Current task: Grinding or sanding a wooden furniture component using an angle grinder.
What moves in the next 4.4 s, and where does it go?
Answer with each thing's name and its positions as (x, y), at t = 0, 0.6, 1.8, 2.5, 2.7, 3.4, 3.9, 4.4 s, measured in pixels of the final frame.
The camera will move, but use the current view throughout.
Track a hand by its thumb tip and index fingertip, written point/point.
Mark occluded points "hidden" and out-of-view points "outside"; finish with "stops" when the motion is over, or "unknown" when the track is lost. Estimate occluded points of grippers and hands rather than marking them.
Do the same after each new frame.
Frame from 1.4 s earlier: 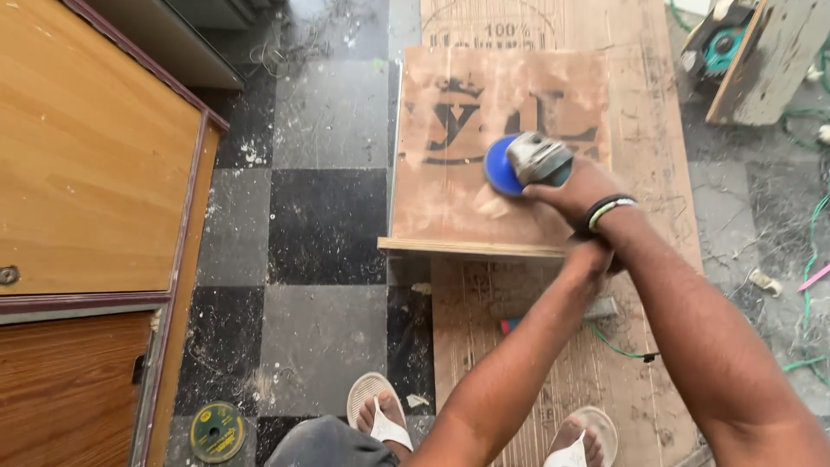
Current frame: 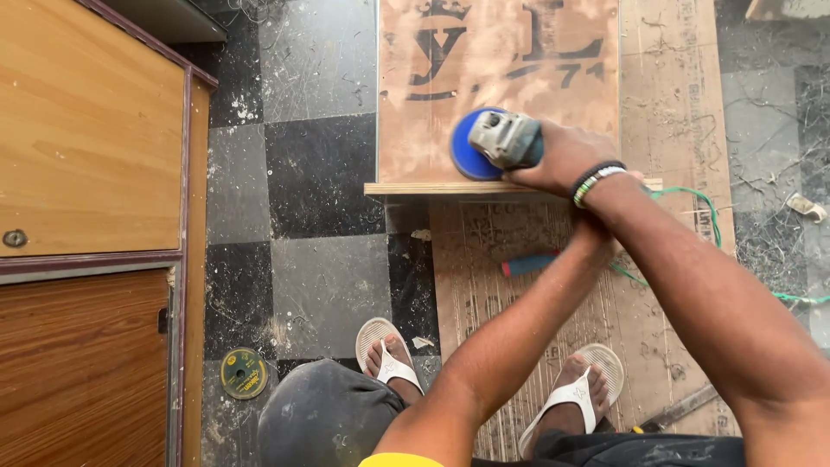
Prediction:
angle grinder with blue sanding disc: (511, 143) (605, 137) (594, 134) (734, 163) (785, 251) (677, 308) (675, 312) (668, 289)
left hand: (630, 192)/(645, 184) (675, 213)/(675, 205) (651, 204)/(663, 200) (744, 284)/(707, 240) (740, 355)/(713, 297) (618, 339)/(612, 312) (604, 343)/(604, 310) (605, 325)/(598, 303)
right hand: (510, 180)/(538, 135) (583, 172)/(617, 138) (574, 172)/(622, 140) (705, 202)/(729, 173) (765, 280)/(747, 269) (609, 349)/(613, 340) (621, 381)/(604, 367) (605, 350)/(595, 342)

